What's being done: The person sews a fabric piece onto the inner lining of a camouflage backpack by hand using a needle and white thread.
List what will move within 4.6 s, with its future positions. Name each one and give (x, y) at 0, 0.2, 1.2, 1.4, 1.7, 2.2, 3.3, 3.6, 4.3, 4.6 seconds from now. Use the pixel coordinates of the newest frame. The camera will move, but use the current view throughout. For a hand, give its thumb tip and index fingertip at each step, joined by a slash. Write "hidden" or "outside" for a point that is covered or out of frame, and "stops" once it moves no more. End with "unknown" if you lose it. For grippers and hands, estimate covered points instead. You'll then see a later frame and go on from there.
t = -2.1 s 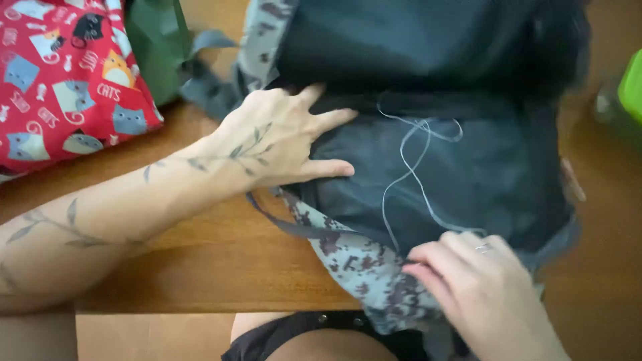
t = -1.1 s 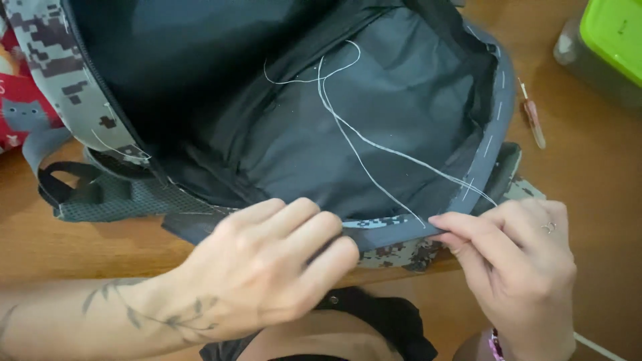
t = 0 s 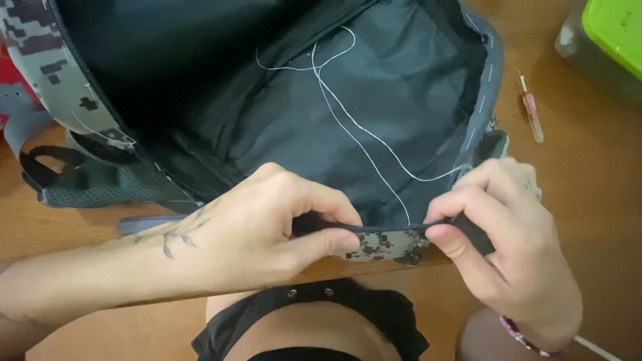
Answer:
gray camouflage backpack: (291, 120) (289, 120) (287, 124) (288, 125) (293, 129) (288, 129) (283, 130) stops
gray fabric strip: (421, 228) (414, 224) (415, 239) (411, 250) (413, 256) (400, 243) (387, 227) (380, 227) (373, 232) (373, 235)
sewing needle: hidden hidden hidden (448, 292) (448, 304) hidden (420, 221) (413, 217) (408, 227) (416, 235)
left hand: (352, 239)/(356, 248) (349, 236)/(354, 252) (357, 247)/(344, 258) (354, 254)/(276, 262) (372, 260)/(372, 236) (375, 255)/(371, 250) (315, 230)/(324, 242) (301, 241)/(309, 251) (302, 246)/(311, 253) (334, 243)/(312, 242)
right hand: (432, 226)/(432, 225) (409, 245)/(426, 216) (423, 228)/(417, 224) (431, 232)/(410, 238) (447, 270)/(420, 249) (391, 245)/(410, 229) (407, 232)/(409, 218) (400, 228)/(407, 217) (374, 235)/(390, 223) (378, 236)/(386, 221)

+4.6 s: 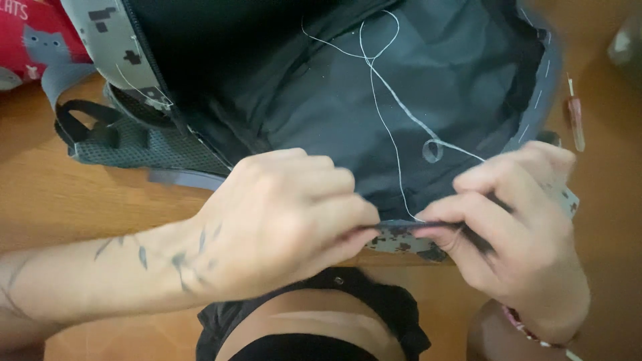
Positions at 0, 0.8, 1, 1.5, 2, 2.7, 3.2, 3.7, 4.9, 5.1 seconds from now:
gray fabric strip: (416, 225) (408, 237) (409, 238) (423, 228) (410, 218) (413, 210) (423, 189) (398, 185) (387, 179) (383, 179)
sewing needle: (459, 230) (445, 284) (447, 284) (474, 273) (475, 226) (493, 200) hidden hidden hidden (421, 169)
white thread: (391, 98) (396, 107) (398, 108) (402, 106) (400, 105) (399, 96) (399, 87) (399, 81) (384, 81) (378, 78)
left hand: (378, 228)/(353, 224) (351, 232)/(335, 228) (382, 235)/(362, 216) (409, 227)/(403, 224) (399, 226)/(399, 216) (393, 217)/(392, 208) (392, 194)/(394, 199) (366, 201)/(368, 199) (351, 200)/(347, 202) (350, 197)/(345, 202)
right hand: (419, 227)/(425, 212) (426, 252)/(427, 240) (425, 247)/(429, 235) (412, 251)/(437, 221) (418, 232)/(414, 208) (429, 214)/(435, 213) (525, 134)/(501, 156) (532, 81)/(514, 85) (446, 112)/(420, 110) (442, 133)/(413, 143)

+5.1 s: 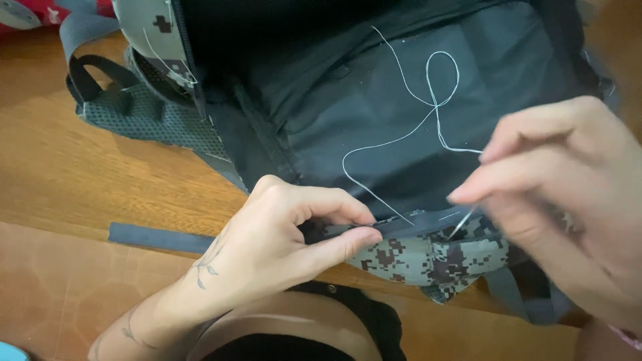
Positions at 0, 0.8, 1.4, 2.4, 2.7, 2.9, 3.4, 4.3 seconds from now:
gray camouflage backpack: (363, 125) (368, 127) (367, 127) (353, 130) (348, 128) (337, 131) (338, 132) (349, 128)
gray fabric strip: (416, 223) (410, 219) (396, 226) (380, 254) (371, 249) (358, 246) (346, 250) (364, 247)
sewing needle: (462, 222) (406, 229) (393, 228) (368, 258) (364, 248) hidden hidden hidden
white thread: (435, 110) (439, 114) (439, 114) (430, 116) (422, 117) (411, 120) (413, 126) (396, 129)
left hand: (376, 235)/(368, 237) (378, 237)/(372, 234) (382, 241)/(380, 234) (365, 246)/(377, 246) (357, 251)/(361, 223) (344, 246)/(323, 209) (343, 253)/(290, 223) (345, 254)/(281, 250)
right hand: (496, 188)/(458, 190) (436, 239)/(439, 243) (410, 243)/(406, 237) (391, 258)/(399, 252) (371, 279)/(381, 244) (350, 256)/(367, 260) (345, 275)/(350, 253) (367, 263)/(378, 246)

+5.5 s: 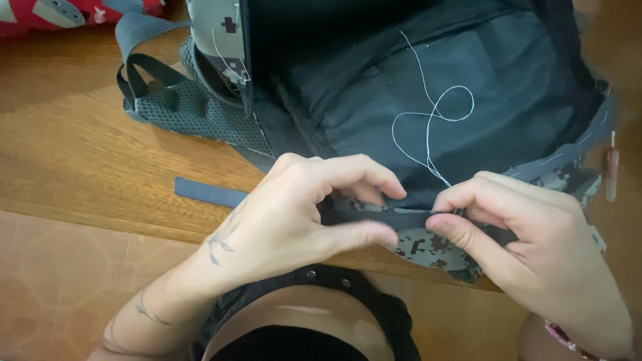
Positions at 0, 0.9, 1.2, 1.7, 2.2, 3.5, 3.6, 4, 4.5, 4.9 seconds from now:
gray camouflage backpack: (391, 120) (391, 122) (390, 121) (390, 120) (388, 121) (398, 114) (399, 111) (422, 62) (444, 82) (444, 82)
gray fabric strip: (413, 218) (404, 217) (403, 215) (400, 212) (386, 220) (390, 230) (393, 229) (422, 223) (466, 247) (466, 247)
sewing needle: hidden (399, 230) (399, 223) (392, 220) (393, 224) (370, 235) (373, 235) (373, 241) hidden hidden
white thread: (431, 120) (423, 123) (422, 122) (423, 122) (421, 122) (428, 119) (432, 118) (440, 117) (467, 153) (436, 257)
left hand: (398, 241)/(397, 203) (374, 229)/(379, 212) (377, 230)/(379, 214) (383, 229)/(386, 217) (364, 227)/(375, 204) (361, 219)/(351, 235) (374, 220)/(367, 228) (375, 230)/(398, 187) (357, 310)/(375, 316) (239, 290)/(234, 288)
right hand: (435, 219)/(442, 225) (426, 241)/(426, 236) (420, 231)/(426, 227) (401, 231)/(408, 225) (409, 218)/(408, 223) (396, 236)/(401, 235) (394, 241)/(400, 234) (382, 238)/(377, 231) outside outside

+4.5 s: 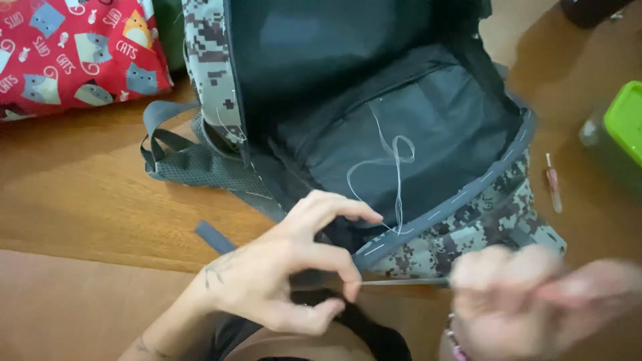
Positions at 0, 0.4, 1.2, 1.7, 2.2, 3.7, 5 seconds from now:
gray camouflage backpack: (366, 130) (366, 130) (366, 130) (355, 143) (354, 146) (364, 150) (377, 132)
gray fabric strip: (396, 239) (396, 239) (396, 239) (380, 227) (389, 238) (409, 221) (410, 226)
sewing needle: hidden hidden (494, 213) (420, 228) (452, 241) (470, 209) hidden
white thread: (396, 175) (391, 255) (396, 212) (369, 220) (393, 212) (411, 207) (397, 184)
left hand: (335, 301)/(348, 302) (245, 271)/(241, 285) (333, 286)/(317, 229) (360, 266)/(339, 234) (356, 243)/(361, 240) (380, 228)/(384, 233) (344, 202)/(352, 192)
right hand: (560, 283)/(561, 303) (629, 231)/(590, 258) (501, 217)/(511, 198) (404, 246)/(399, 223) (426, 257)/(437, 251) (447, 218)/(448, 230) (563, 197)/(550, 181)

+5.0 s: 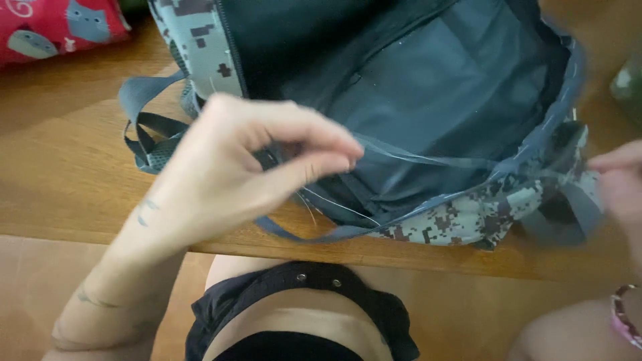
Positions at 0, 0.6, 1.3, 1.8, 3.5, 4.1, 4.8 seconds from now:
gray camouflage backpack: (376, 105) (376, 105) (376, 105) (376, 105) (376, 105) (388, 85) (402, 110)
gray fabric strip: (411, 215) (411, 215) (411, 215) (411, 215) (411, 215) (434, 231) (450, 252)
sewing needle: hidden hidden hidden hidden hidden (443, 255) (464, 275)
white thread: (411, 157) (461, 194) (503, 123) (487, 137) hidden (437, 163) (459, 196)
left hand: (349, 166)/(360, 153) (445, 226)/(458, 215) (428, 196)/(452, 183) (363, 179)/(373, 195) (350, 169)/(352, 136) (364, 205)/(359, 209) (352, 189)/(365, 192)
right hand: (606, 179)/(589, 161) (470, 190)/(466, 193) (607, 28)/(597, 39) outside unknown

